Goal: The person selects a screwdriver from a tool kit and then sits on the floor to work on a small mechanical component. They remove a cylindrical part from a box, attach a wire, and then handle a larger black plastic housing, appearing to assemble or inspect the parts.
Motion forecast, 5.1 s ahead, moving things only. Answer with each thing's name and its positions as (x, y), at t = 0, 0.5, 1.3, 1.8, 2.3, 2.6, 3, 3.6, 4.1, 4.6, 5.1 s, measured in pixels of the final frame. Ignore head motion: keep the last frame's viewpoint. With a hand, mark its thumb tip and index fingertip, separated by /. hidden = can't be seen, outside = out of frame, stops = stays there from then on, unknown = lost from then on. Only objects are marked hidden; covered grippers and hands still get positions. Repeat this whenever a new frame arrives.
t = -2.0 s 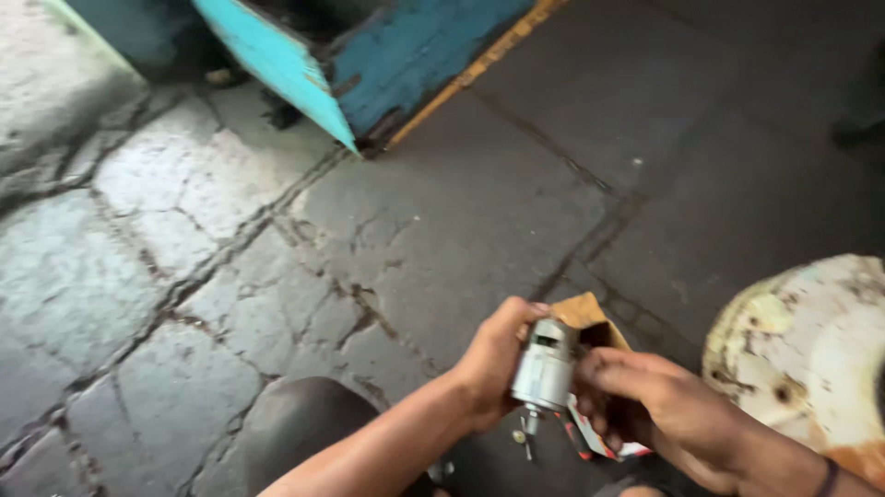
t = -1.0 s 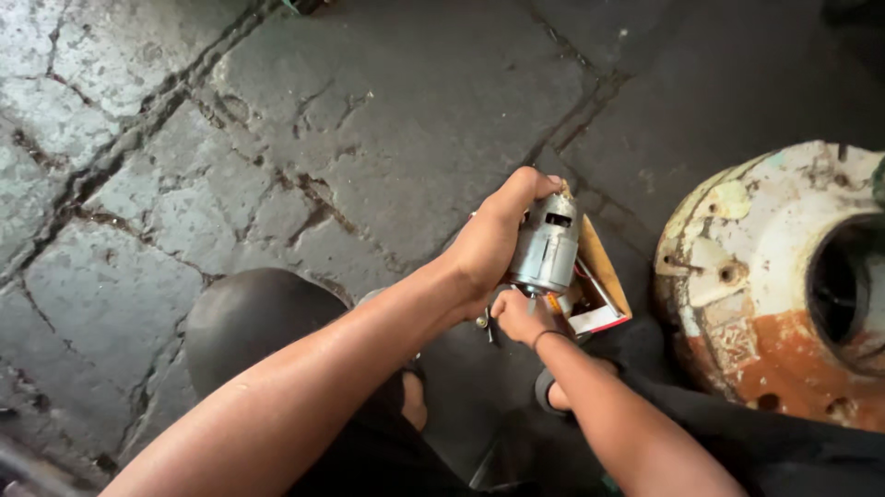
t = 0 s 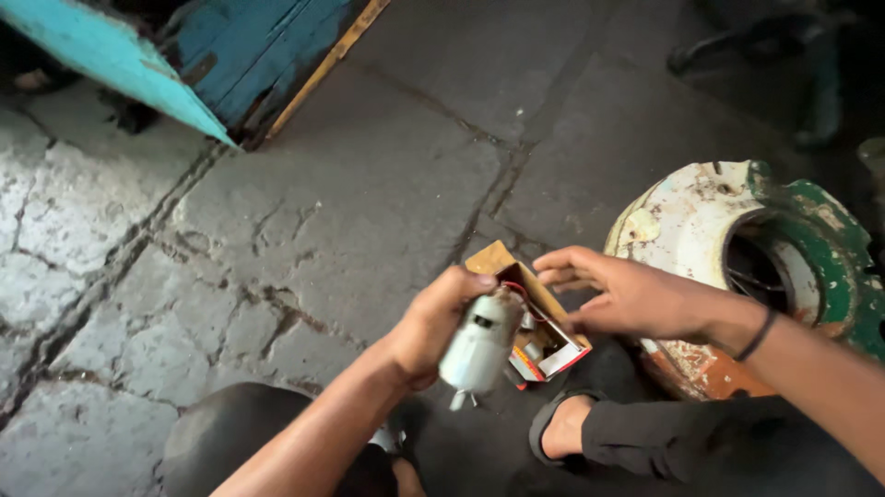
grey cylindrical DC motor: (481, 342) (434, 295) (453, 271) (469, 297) (466, 303) (484, 318) (497, 325) (484, 317) (478, 318) (473, 323) (466, 292)
silver cylindrical DC motor: hidden (540, 335) (581, 276) (581, 273) (565, 294) (566, 268) (529, 273) (503, 257) (499, 263) (497, 269) (490, 239)
left hand: (483, 275)/(517, 314) (440, 218)/(460, 309) (443, 214)/(474, 251) (477, 250)/(495, 277) (487, 246)/(482, 266) (502, 260)/(510, 273) (508, 261)/(530, 277) (502, 254)/(505, 253) (503, 253)/(501, 255) (503, 258)/(502, 260) (479, 217)/(484, 235)
right hand: (556, 329)/(529, 272) (561, 353)/(517, 314) (583, 268)/(547, 269) (590, 264)/(552, 262) (569, 274)/(528, 283) (576, 247)/(544, 264) (551, 303)/(514, 262) (522, 287)/(532, 248) (527, 269)/(525, 255) (533, 275)/(533, 266) (538, 301)/(537, 301)

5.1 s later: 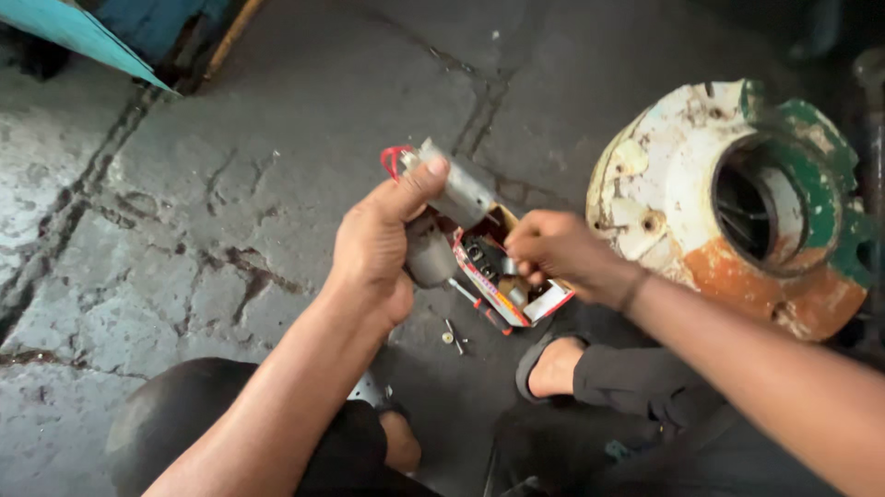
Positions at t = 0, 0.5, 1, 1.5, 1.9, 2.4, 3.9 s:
grey cylindrical DC motor: (429, 253) (389, 243) (388, 247) (419, 256) (453, 268) (445, 240) (375, 222)
silver cylindrical DC motor: (454, 189) (411, 178) (412, 183) (447, 191) (499, 205) (495, 217) (388, 228)
left hand: (437, 164)/(446, 184) (388, 157)/(402, 171) (391, 161)/(405, 182) (431, 165)/(447, 190) (473, 195)/(494, 201) (447, 178)/(457, 186) (397, 248)/(362, 211)
right hand: (513, 250)/(512, 250) (465, 324)/(466, 323) (470, 321)/(465, 320) (503, 189)/(491, 210) (515, 230)/(495, 200) (504, 238)/(504, 222) (562, 270)/(545, 241)

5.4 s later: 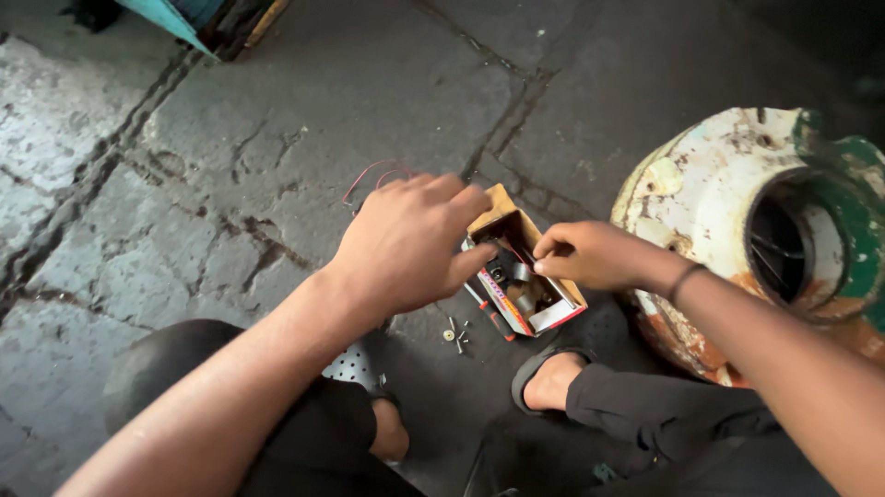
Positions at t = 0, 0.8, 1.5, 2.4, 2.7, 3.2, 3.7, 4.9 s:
black plastic twin pump housing: (498, 268) (493, 239) (510, 246) (468, 257) (432, 247) (444, 242) (443, 189) (371, 189)
left hand: (483, 256)/(470, 211) (434, 298)/(419, 239) (432, 291)/(413, 238) (450, 175)/(510, 218) (407, 161)/(473, 207) (414, 152)/(467, 199) (484, 192)/(422, 178) (345, 104)/(387, 148)
right hand: (541, 269)/(540, 258) (496, 241)/(508, 234) (522, 245)/(531, 242) (535, 248)/(519, 260) (531, 255)/(518, 257) (544, 201)/(508, 215) (505, 197)/(469, 181) (421, 271)/(421, 275)

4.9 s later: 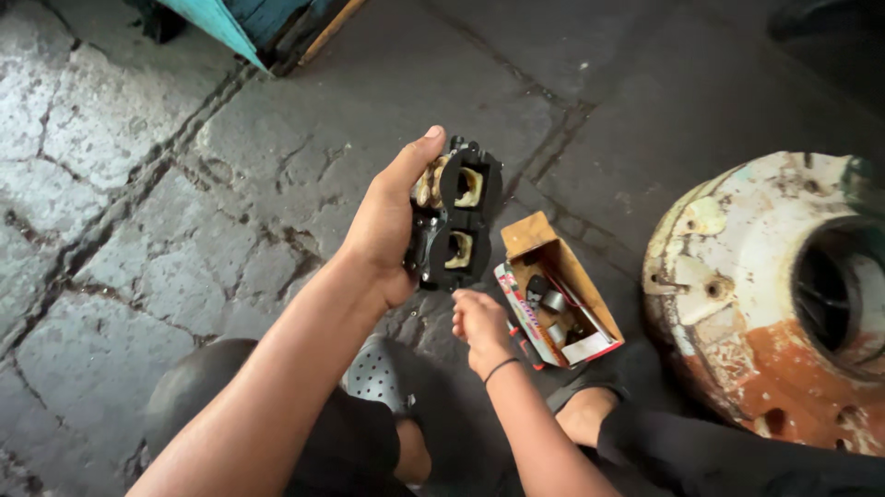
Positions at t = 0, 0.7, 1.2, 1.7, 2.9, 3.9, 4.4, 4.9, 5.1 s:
black plastic twin pump housing: (454, 215) (417, 245) (404, 239) (408, 236) (427, 230) (494, 266) (521, 289) (557, 265) (617, 235)
left hand: (434, 131)/(468, 176) (395, 159)/(437, 220) (375, 154)/(425, 204) (379, 153)/(421, 196) (404, 144)/(435, 188) (483, 186)/(518, 229) (480, 231)/(504, 239) (497, 194)/(532, 220) (440, 173)/(515, 203)
right hand: (459, 293)/(458, 298) (396, 329)/(399, 321) (412, 312)/(412, 306) (400, 322)/(396, 316) (491, 350)/(480, 341) (657, 296)/(648, 258) (582, 272)/(523, 308) (601, 246)/(576, 251) (651, 233)/(655, 207)

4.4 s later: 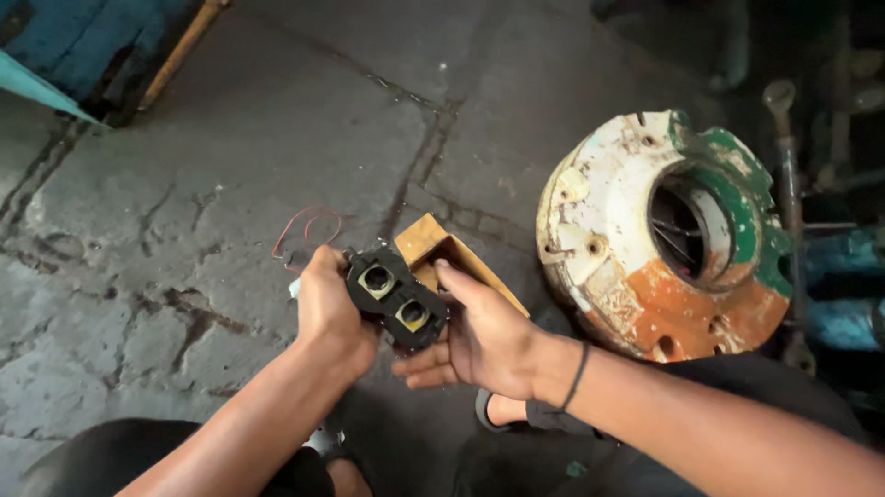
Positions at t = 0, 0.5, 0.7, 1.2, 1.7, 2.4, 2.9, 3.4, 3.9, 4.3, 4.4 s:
black plastic twin pump housing: (394, 295) (415, 266) (444, 227) (368, 238) (374, 250) (464, 204) (452, 202) (447, 206) (455, 251) (458, 269) (466, 268)
left hand: (344, 251)/(370, 252) (346, 213)/(392, 229) (281, 204)/(374, 216) (310, 210)/(384, 207) (318, 213)/(387, 200) (347, 258)/(379, 262) (350, 335)/(367, 347) (350, 295)/(364, 307) (383, 181)/(428, 220) (411, 234)/(449, 262) (415, 238)/(456, 256)
right hand: (442, 266)/(399, 313) (447, 239)/(431, 248) (467, 220)/(470, 196) (376, 244)/(397, 186) (374, 283)/(418, 203) (509, 178)/(475, 184) (497, 179)/(473, 182) (488, 184)/(464, 191) (498, 184)/(455, 238) (510, 192)/(477, 234) (514, 190)/(487, 231)

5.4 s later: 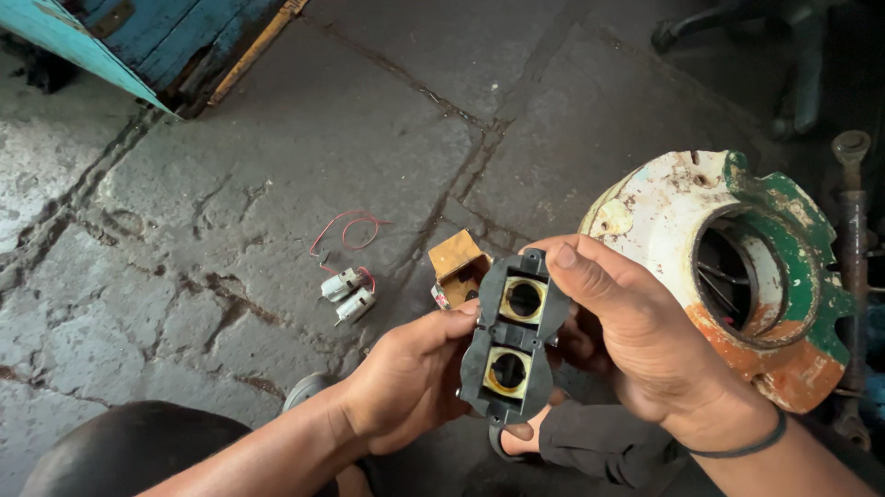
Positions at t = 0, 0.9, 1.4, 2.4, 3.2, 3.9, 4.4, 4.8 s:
black plastic twin pump housing: (513, 335) (468, 279) (468, 265) (424, 230) (488, 298) (488, 297) (489, 294) (494, 290)
left hand: (474, 304)/(540, 321) (462, 297)/(468, 265) (465, 273)/(468, 247) (413, 223)/(424, 229) (451, 280)/(505, 268) (452, 253)/(500, 272) (439, 239)/(482, 280) (434, 237)/(473, 276)
right hand: (563, 244)/(520, 265) (478, 289)/(479, 260) (511, 251)/(516, 243) (432, 370)/(432, 370) (566, 271)/(518, 196) (551, 299)/(508, 226) (546, 296)/(511, 230) (547, 291)/(514, 227)

